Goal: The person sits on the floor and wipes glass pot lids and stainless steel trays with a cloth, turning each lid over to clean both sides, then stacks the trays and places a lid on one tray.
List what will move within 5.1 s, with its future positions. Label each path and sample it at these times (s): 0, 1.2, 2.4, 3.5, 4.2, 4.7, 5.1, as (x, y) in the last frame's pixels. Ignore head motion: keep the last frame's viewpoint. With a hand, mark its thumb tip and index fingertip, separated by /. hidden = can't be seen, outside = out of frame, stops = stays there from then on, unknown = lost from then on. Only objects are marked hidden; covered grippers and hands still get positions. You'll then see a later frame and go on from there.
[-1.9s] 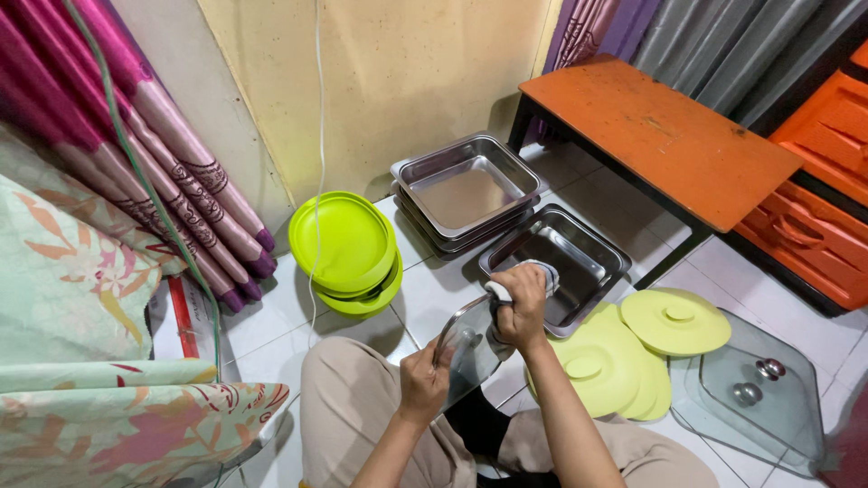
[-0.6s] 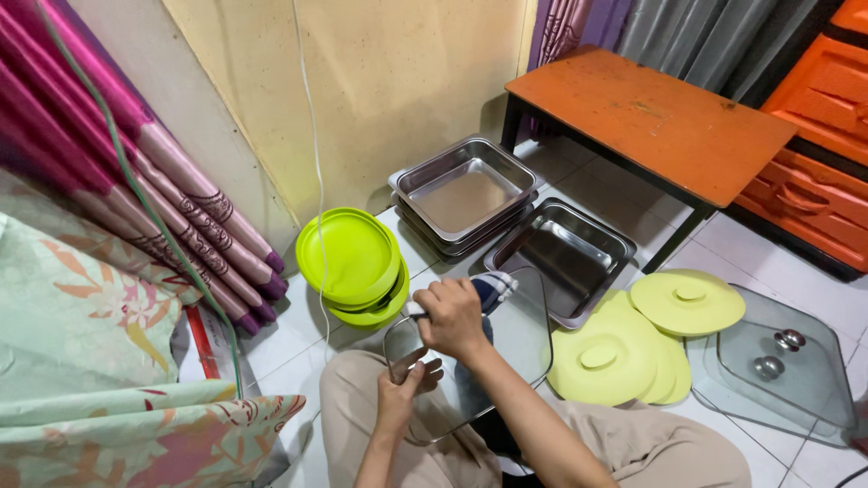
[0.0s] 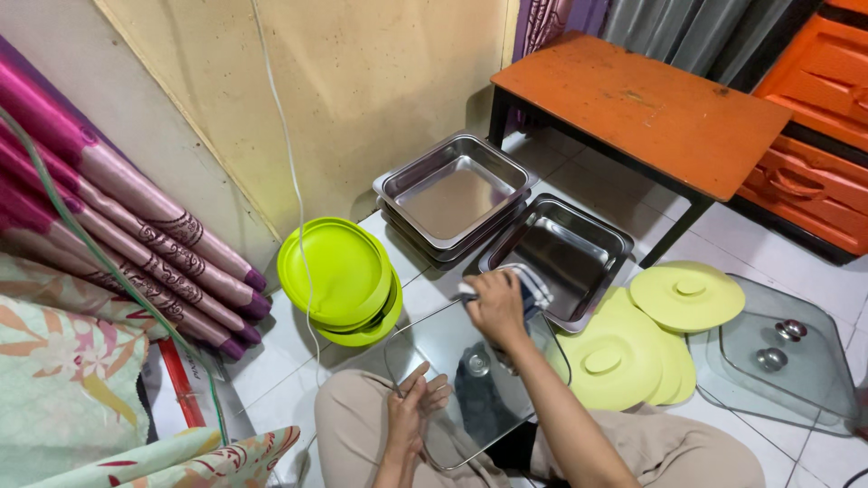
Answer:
rectangular glass lid with metal knob: (476, 377) (471, 360) (473, 356) (473, 373) (466, 367) (459, 327) (447, 334)
navy and white checked cloth: (515, 287) (499, 342) (418, 390) (424, 382) (450, 276) (448, 329) (513, 299)
left hand: (424, 367)/(431, 352) (390, 360)/(428, 350) (371, 365)/(419, 347) (381, 375)/(424, 358) (393, 384)/(411, 358) (396, 366)/(410, 338) (386, 380)/(399, 345)
right hand: (468, 296)/(464, 276) (470, 318)/(484, 279) (408, 406)/(402, 373) (430, 416)/(409, 390) (450, 305)/(439, 276) (440, 365)/(430, 333) (506, 328)/(495, 300)

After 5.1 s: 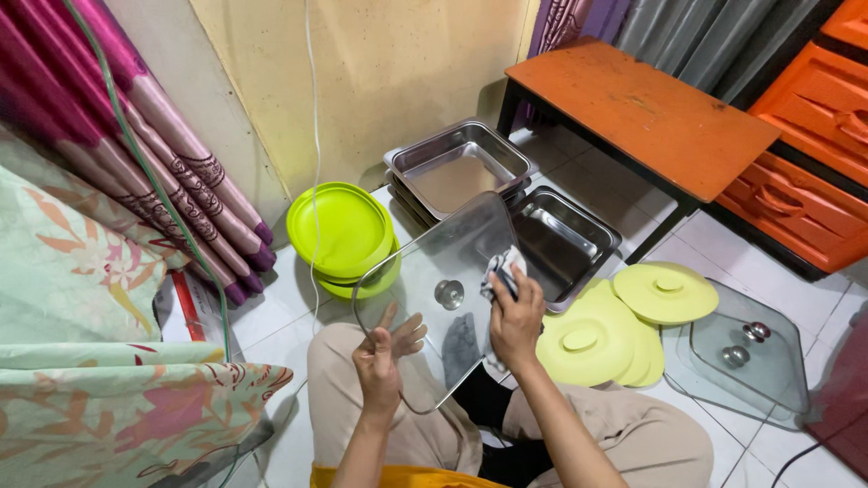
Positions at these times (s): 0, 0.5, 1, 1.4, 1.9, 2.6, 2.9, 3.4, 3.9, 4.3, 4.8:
rectangular glass lid with metal knob: (441, 298) (440, 296) (469, 304) (464, 306) (463, 306) (482, 335) (474, 334) (469, 336) (468, 343) (492, 330) (503, 296)
navy and white checked cloth: (505, 275) (447, 336) (497, 255) (423, 327) (422, 336) (463, 268) (534, 247) (426, 304) (522, 263) (551, 273) (497, 257)
left hand: (381, 331)/(394, 306) (386, 330)/(398, 305) (413, 334)/(425, 306) (395, 337)/(421, 344) (382, 355)/(424, 331) (426, 343)/(432, 320) (426, 345)/(431, 322) (429, 354)/(435, 342) (436, 361)/(441, 340) (453, 361)/(450, 369) (449, 345)/(445, 316)
right hand: (495, 302)/(489, 274) (452, 363)/(433, 336) (489, 286)/(484, 256) (425, 362)/(407, 332) (424, 369)/(403, 342) (461, 300)/(449, 279) (524, 266)/(528, 238) (432, 339)/(404, 319) (518, 272)/(517, 247) (559, 249)/(554, 237) (499, 265)/(494, 246)

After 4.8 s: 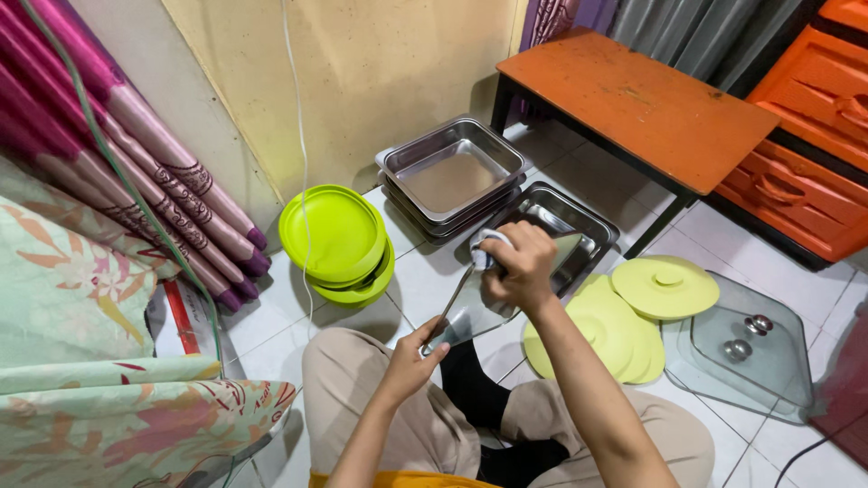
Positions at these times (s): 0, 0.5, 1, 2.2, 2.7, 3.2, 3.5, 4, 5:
rectangular glass lid with metal knob: (499, 296) (469, 305) (454, 308) (444, 305) (445, 291) (450, 303) (446, 297) stops
navy and white checked cloth: (488, 258) (426, 294) (489, 240) (485, 291) (450, 304) (478, 254) (432, 324) (460, 359) (440, 343)
left hand: (445, 346)/(441, 317) (425, 317)/(433, 316) (423, 315)/(437, 293) (411, 329)/(423, 294) (412, 305)/(424, 287) (426, 314)/(433, 299) (411, 306)/(420, 287) (405, 288)/(413, 267) (413, 291)/(435, 270)
right hand: (491, 265)/(485, 246) (429, 309)/(421, 290) (491, 250)/(487, 237) (484, 262)/(484, 253) (433, 313)/(446, 273) (464, 264)/(495, 231) (434, 358)/(422, 320) (471, 353)/(468, 317) (449, 362)/(432, 335)

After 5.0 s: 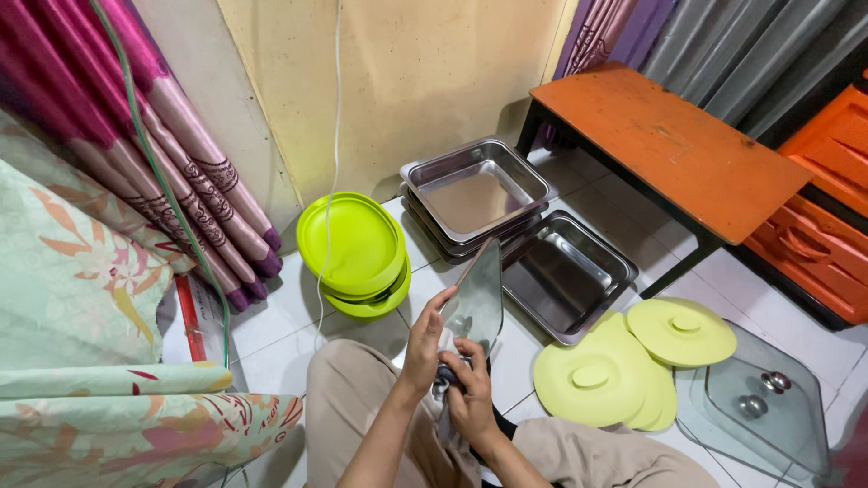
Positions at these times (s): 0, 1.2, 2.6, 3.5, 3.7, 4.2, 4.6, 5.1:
rectangular glass lid with metal knob: (468, 319) (462, 319) (465, 325) (515, 327) (551, 332) (491, 345) (476, 337) (529, 338)
navy and white checked cloth: (449, 366) (472, 346) (466, 346) (532, 390) (583, 390) (546, 402) (561, 361) (544, 339)
left hand: (430, 311)/(453, 291) (439, 345)/(441, 306) (441, 356)/(443, 316) (493, 355)/(476, 312) (429, 336)/(423, 320) (379, 346)/(415, 330) (380, 352)/(416, 328) (535, 463)/(521, 399)
right hand: (456, 386)/(441, 357) (482, 335)/(489, 300) (473, 341)/(467, 314) (523, 369)/(537, 359) (605, 368)/(611, 353) (591, 371)/(572, 365) (544, 381)/(587, 343) (546, 327)/(542, 323)

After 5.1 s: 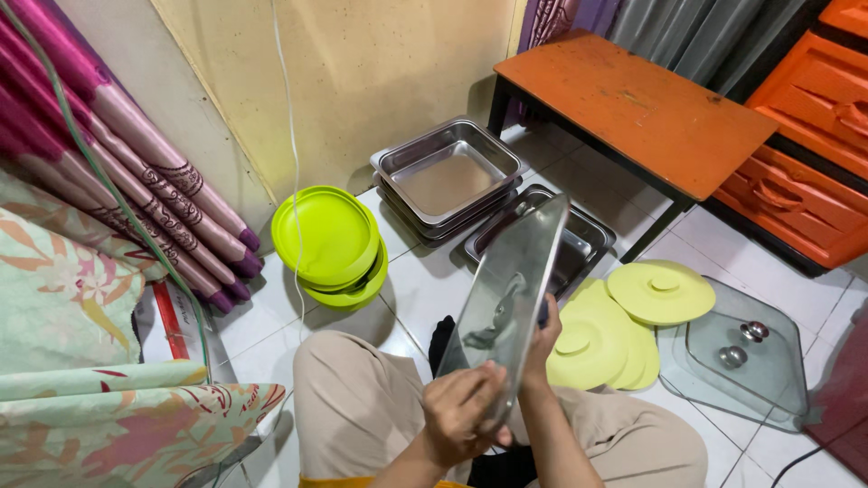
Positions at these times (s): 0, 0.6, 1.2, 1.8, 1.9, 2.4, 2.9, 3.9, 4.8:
rectangular glass lid with metal knob: (505, 312) (533, 360) (475, 323) (488, 341) (483, 337) (450, 341) (439, 347) (435, 351) (428, 353)
navy and white checked cloth: (522, 312) (539, 374) (491, 344) (485, 297) (475, 293) (429, 360) (427, 301) (401, 316) (491, 291)
left hand: (512, 429)/(497, 370) (505, 465)/(519, 440) (425, 347)/(443, 327) (431, 362)/(452, 335) (422, 357)/(448, 333) (386, 333)/(425, 330) (418, 344)/(423, 349) (390, 349)/(401, 349) (410, 352)/(408, 338)
right hand: (523, 300)/(521, 297) (532, 330)/(514, 348) (471, 362)/(487, 333) (473, 307)/(491, 273) (460, 316)/(476, 278) (415, 391)/(415, 359) (411, 337)/(422, 291) (392, 329)/(402, 292) (517, 251)/(507, 260)

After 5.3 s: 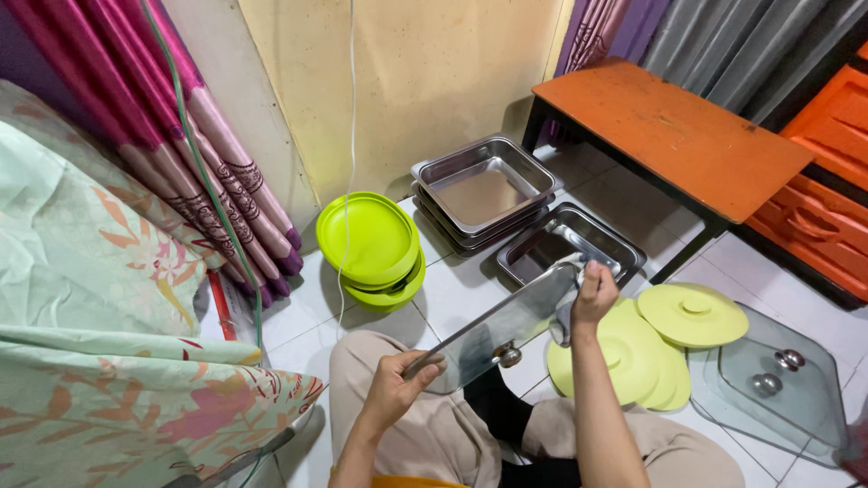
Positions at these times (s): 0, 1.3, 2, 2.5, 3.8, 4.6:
rectangular glass lid with metal knob: (495, 336) (504, 318) (517, 325) (515, 331) (485, 321) (467, 343)
navy and white checked cloth: (572, 287) (462, 298) (486, 310) (543, 281) (493, 288) (479, 301)
left hand: (438, 369)/(441, 362) (436, 316)/(450, 335) (480, 330)/(470, 348) (494, 334)/(469, 350) (448, 344)/(444, 349) (426, 343)/(438, 346)
right hand: (597, 246)/(585, 262) (447, 305)/(466, 279) (472, 314)/(492, 291) (537, 280)/(546, 270) (493, 263)/(495, 260) (466, 291)/(476, 272)

